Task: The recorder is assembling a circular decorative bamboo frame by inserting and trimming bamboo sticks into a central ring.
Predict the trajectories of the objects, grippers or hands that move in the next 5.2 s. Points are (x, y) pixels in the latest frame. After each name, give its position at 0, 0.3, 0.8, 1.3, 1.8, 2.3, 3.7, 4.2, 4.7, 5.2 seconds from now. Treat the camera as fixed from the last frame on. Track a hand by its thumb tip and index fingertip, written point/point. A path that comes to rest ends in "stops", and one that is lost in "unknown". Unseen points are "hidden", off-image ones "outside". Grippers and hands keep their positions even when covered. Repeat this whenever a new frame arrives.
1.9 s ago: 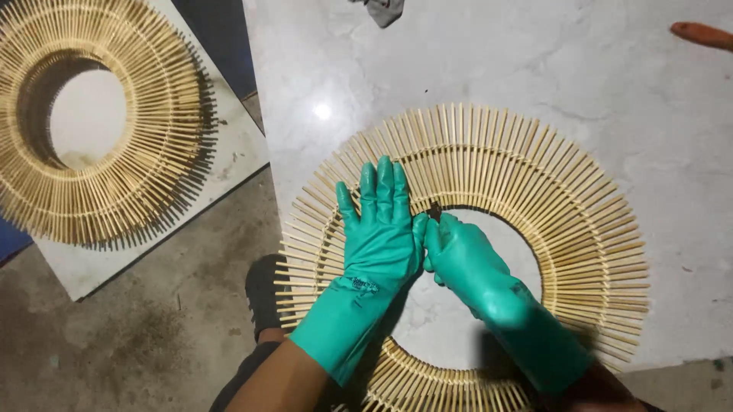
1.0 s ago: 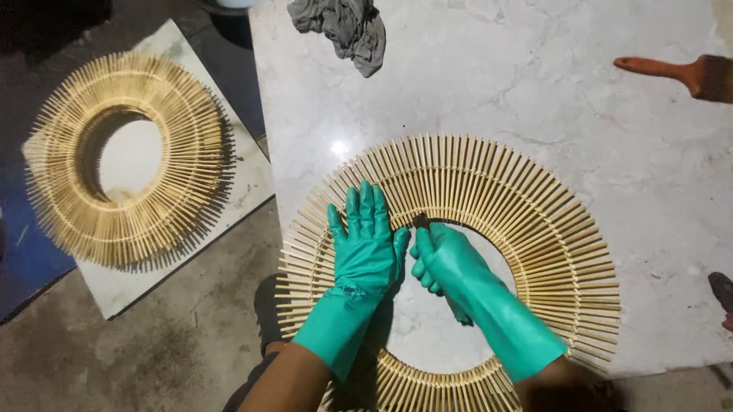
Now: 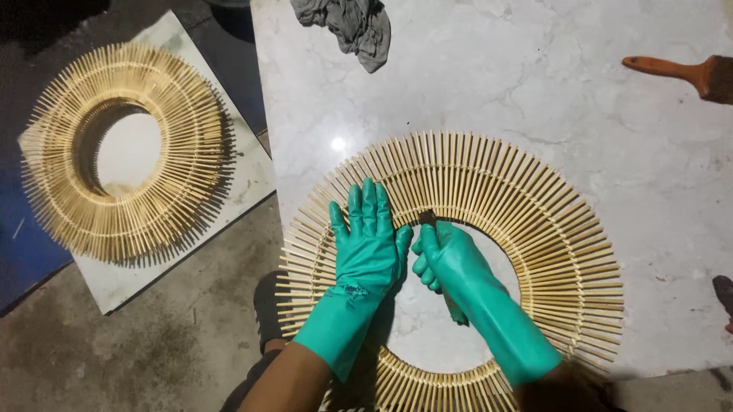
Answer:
circular bamboo stick frame: (449, 295) (450, 297) (449, 299) (450, 298) (454, 296) (456, 302) (416, 385) (445, 287) (430, 317) (438, 297)
green-handled scraper: (443, 268) (440, 272) (446, 276) (445, 275) (451, 273) (451, 278) (679, 300) stops
left hand: (407, 232)/(376, 186) (409, 232)/(373, 188) (411, 236)/(377, 192) (409, 235)/(377, 191) (410, 232)/(378, 190) (414, 237)/(381, 194) (256, 282)/(287, 273) (265, 283)/(283, 279) (286, 286)/(278, 276) (423, 222)/(396, 215)
right hand: (423, 228)/(419, 252) (425, 228)/(417, 251) (430, 231)/(423, 254) (432, 228)/(423, 250) (441, 223)/(430, 244) (444, 228)/(432, 248) outside/(396, 346) (689, 286)/(642, 276) (605, 269)/(603, 271) (419, 223)/(449, 217)

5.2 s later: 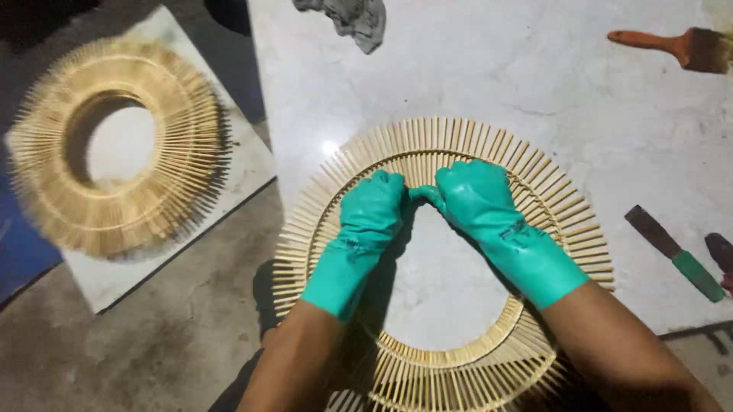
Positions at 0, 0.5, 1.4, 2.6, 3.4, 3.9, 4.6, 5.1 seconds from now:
circular bamboo stick frame: (441, 272) (445, 281) (430, 266) (434, 279) (424, 257) (440, 269) (421, 313) (446, 288)
left hand: (422, 197)/(395, 191) (412, 195)/(395, 192) (350, 260)/(335, 259) (493, 334)/(473, 327) (488, 326)/(485, 344) (500, 372)/(474, 346) (523, 309)/(517, 300) (514, 378)/(513, 323)
right hand: (419, 198)/(449, 190) (424, 200)/(454, 198) (506, 259)/(524, 269) (567, 386)/(556, 389) (546, 371)/(539, 377) (557, 402)/(532, 407) (581, 378)/(564, 374) (605, 362)/(574, 351)

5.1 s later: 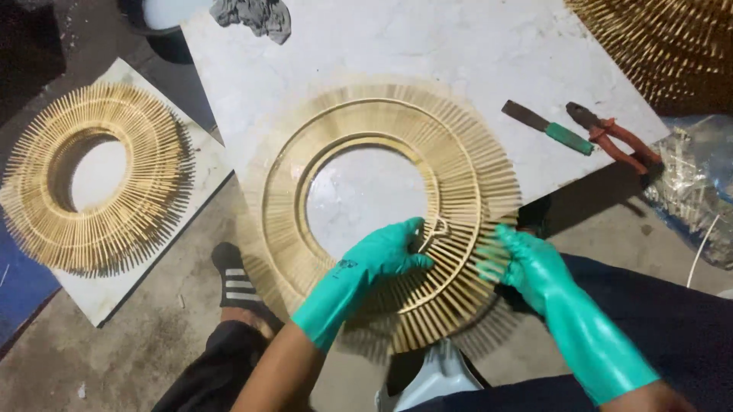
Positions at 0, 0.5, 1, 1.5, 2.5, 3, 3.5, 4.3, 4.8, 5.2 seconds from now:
circular bamboo stick frame: (369, 206) (381, 194) (389, 201) (385, 203) (390, 192) (383, 192) (386, 190) (389, 200) (390, 184) (391, 200)
left hand: (432, 256)/(428, 219) (431, 234)/(428, 235) (402, 281)/(392, 259) (431, 223)/(430, 217) (436, 257)/(420, 242) (437, 237)/(426, 233) (442, 236)/(427, 241) (459, 234)/(445, 239) (444, 243)/(426, 244) (455, 223)/(442, 226)
right hand: (504, 228)/(488, 234) (488, 249)/(478, 252) (528, 237)/(507, 242) (512, 249)/(500, 248) (517, 272)/(496, 281) (497, 255)/(488, 255) (487, 265)/(476, 269) (502, 253)/(492, 254) (504, 261)/(485, 259) (512, 247)/(501, 250)

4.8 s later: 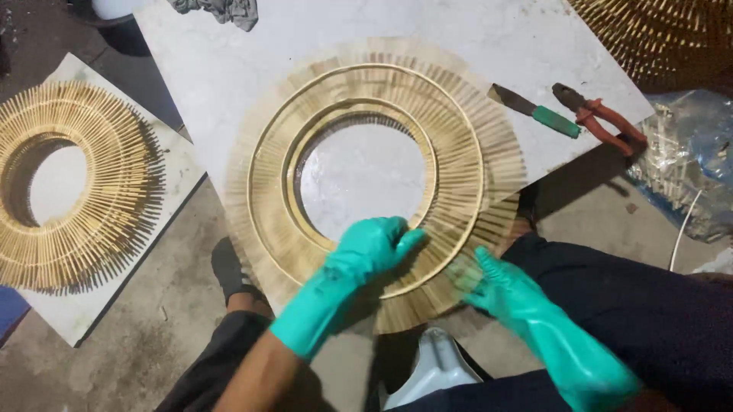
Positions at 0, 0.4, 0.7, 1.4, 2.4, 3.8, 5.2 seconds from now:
circular bamboo stick frame: (364, 181) (366, 197) (362, 202) (358, 180) (343, 144) (343, 149) (335, 132)
left hand: (422, 240)/(405, 241) (432, 218)/(419, 221) (444, 215)/(427, 222) (287, 198)/(268, 187) (278, 181)/(268, 179) (281, 170)/(267, 169) (266, 148)/(260, 145)
right hand: (484, 253)/(466, 251) (491, 238)/(481, 241) (486, 249)/(474, 251) (474, 175)/(479, 195) (331, 55)/(350, 50) (396, 117)/(420, 124) (396, 85)/(404, 100)

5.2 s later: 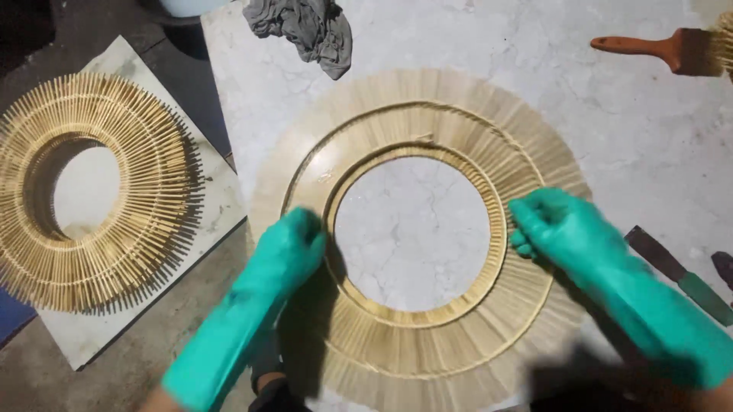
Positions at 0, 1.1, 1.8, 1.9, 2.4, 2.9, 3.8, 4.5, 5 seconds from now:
circular bamboo stick frame: (413, 235) (413, 238) (422, 250) (424, 247) (420, 246) (423, 239) (409, 245) (435, 243) (416, 246)
left hand: (320, 225)/(313, 218) (380, 177)/(375, 142) (304, 223)/(303, 203) (309, 243)/(305, 228) (340, 246)/(315, 221) (336, 243)/(327, 225) (316, 241)/(304, 228) (345, 236)/(329, 203) (329, 264)/(321, 232)
right hand: (513, 206)/(514, 220) (445, 165)/(475, 174) (525, 223)/(540, 263) (502, 248)/(530, 281) (498, 243)/(520, 270) (501, 235)/(518, 259) (497, 219)/(521, 251) (507, 263)/(538, 294) (496, 240)/(518, 263)

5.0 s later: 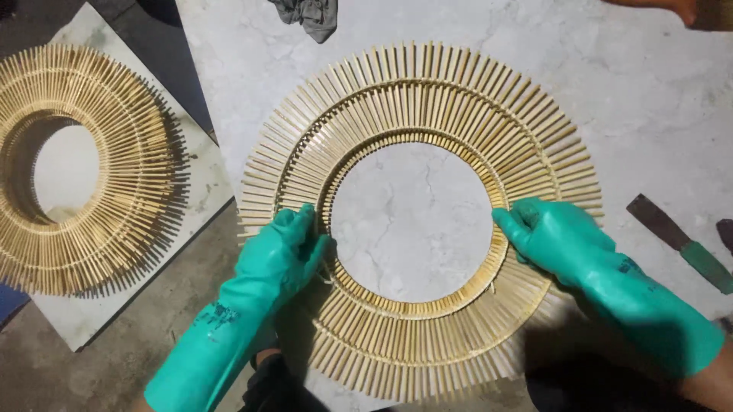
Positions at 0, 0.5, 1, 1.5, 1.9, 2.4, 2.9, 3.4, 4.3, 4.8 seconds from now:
circular bamboo stick frame: (412, 223) (407, 216) (406, 218) (407, 204) (406, 204) (410, 208) (410, 215) (401, 213) (415, 223) (408, 228)
left hand: (323, 243)/(314, 210) (315, 238)/(300, 198) (316, 225)/(303, 202) (324, 220)/(311, 201) (322, 221)/(311, 200) (318, 228)/(304, 209) (322, 205)/(310, 200) (307, 222)/(297, 219) (325, 211)/(317, 203) (310, 236)/(293, 225)
right hand: (495, 216)/(517, 240) (492, 217)/(516, 248) (495, 205)/(516, 230) (488, 185)/(508, 213) (488, 186)/(511, 213) (494, 187)/(513, 212) (488, 199)/(518, 224) (505, 170)/(534, 204) (500, 209)/(522, 238) (487, 206)/(522, 232)

